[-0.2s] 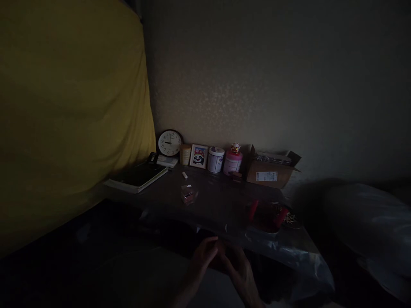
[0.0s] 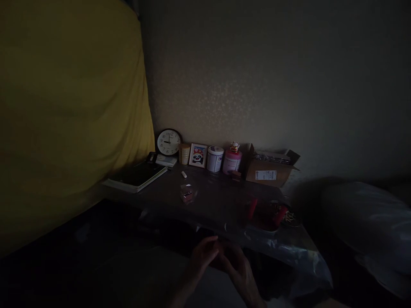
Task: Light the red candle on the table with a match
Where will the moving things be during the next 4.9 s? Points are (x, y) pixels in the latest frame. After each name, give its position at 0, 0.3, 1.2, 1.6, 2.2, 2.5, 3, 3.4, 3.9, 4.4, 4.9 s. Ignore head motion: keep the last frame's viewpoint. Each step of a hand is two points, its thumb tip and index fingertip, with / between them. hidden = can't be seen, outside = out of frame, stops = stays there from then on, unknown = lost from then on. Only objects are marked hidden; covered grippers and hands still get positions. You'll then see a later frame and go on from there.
left hand: (218, 247)/(218, 239) (218, 252)/(218, 242) (216, 247)/(220, 244) (215, 247)/(219, 243) (216, 246)/(218, 242) (215, 248)/(217, 245) (218, 251)/(221, 247) (219, 252)/(224, 247) (218, 252)/(223, 248) (219, 253)/(224, 249) (221, 249)/(224, 245)
right hand: (221, 255)/(220, 249) (222, 256)/(220, 245) (234, 248)/(231, 246) (234, 245)/(231, 247) (235, 244)/(231, 248) (238, 245)/(234, 245) (235, 256)/(229, 255) (236, 259)/(231, 255) (236, 260)/(230, 256) (236, 260)/(231, 257) (242, 258)/(236, 253)

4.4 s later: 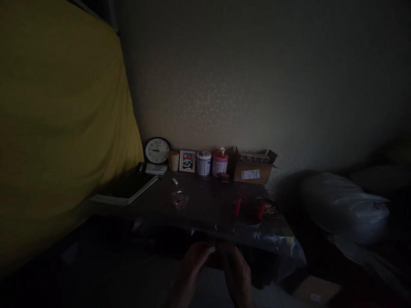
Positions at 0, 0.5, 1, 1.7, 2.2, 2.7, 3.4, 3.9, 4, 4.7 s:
small brown matchbox: (211, 248) (212, 248) (211, 247) (213, 249) (212, 248) (214, 249) (209, 248) (187, 247) stops
wooden match: hidden (219, 248) (225, 248) hidden hidden hidden (231, 237) (242, 231) (244, 230) (246, 221)
left hand: (207, 250)/(212, 245) (209, 246)/(212, 242) (210, 245)/(212, 243) (210, 249)/(214, 243) (209, 249)/(214, 243) (210, 248)/(216, 244) (205, 247)/(205, 243) (184, 245)/(185, 242) stops
right hand: (223, 254)/(219, 251) (228, 251)/(223, 248) (235, 243)/(231, 240) (227, 252)/(223, 250) (227, 252)/(221, 248) (229, 252)/(223, 250) (240, 240)/(236, 234) unknown

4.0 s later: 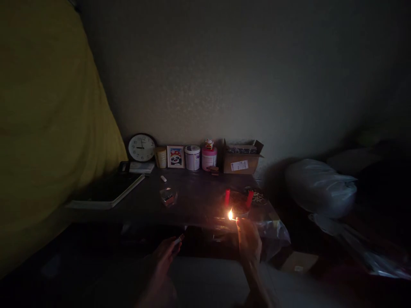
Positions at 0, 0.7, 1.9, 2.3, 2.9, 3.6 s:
wooden match: (234, 219) (235, 210) (235, 199) (234, 192) (232, 190) (231, 189)
right hand: (239, 222)/(236, 221) (241, 215)/(239, 213) (241, 201)/(240, 202) (240, 195)/(239, 195) (236, 192)/(236, 193) (235, 190)/(235, 192)

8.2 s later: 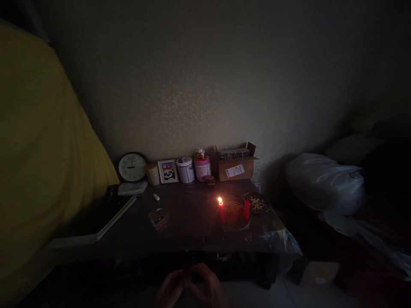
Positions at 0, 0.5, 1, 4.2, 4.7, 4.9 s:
left hand: (181, 281)/(184, 273) (183, 281)/(184, 274) (184, 266)/(186, 270) unknown
right hand: (185, 282)/(186, 278) (185, 280)/(185, 279) (192, 269)/(190, 266) (240, 200)/(237, 212) (209, 247)/(208, 239) unknown

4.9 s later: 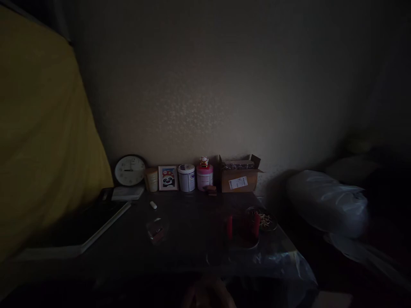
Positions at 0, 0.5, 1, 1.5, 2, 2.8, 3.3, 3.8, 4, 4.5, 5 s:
small brown matchbox: hidden (200, 294) (199, 292) (200, 296) outside outside outside outside outside outside outside

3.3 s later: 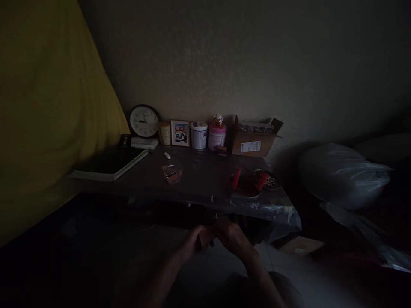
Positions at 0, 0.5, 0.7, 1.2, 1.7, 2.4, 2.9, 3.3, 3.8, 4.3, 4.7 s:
small brown matchbox: (205, 237) (205, 236) (205, 237) (205, 237) (204, 233) (205, 230) (202, 226) (201, 225) stops
left hand: (205, 225)/(215, 233) (205, 225)/(213, 232) (205, 225)/(213, 234) (206, 226)/(215, 231) (204, 222)/(209, 221) (205, 221)/(212, 218) (201, 214)/(207, 212) (200, 214)/(206, 212) (198, 212)/(203, 211) (196, 213)/(197, 217) (197, 213)/(200, 217)
right hand: (217, 228)/(214, 233) (217, 228)/(214, 232) (217, 229)/(214, 233) (217, 229)/(216, 232) (218, 226)/(215, 229) (222, 215)/(220, 216) (223, 212)/(222, 214) (221, 212)/(220, 214) (214, 219)/(213, 215) (200, 234)/(201, 219) (202, 230)/(203, 219)

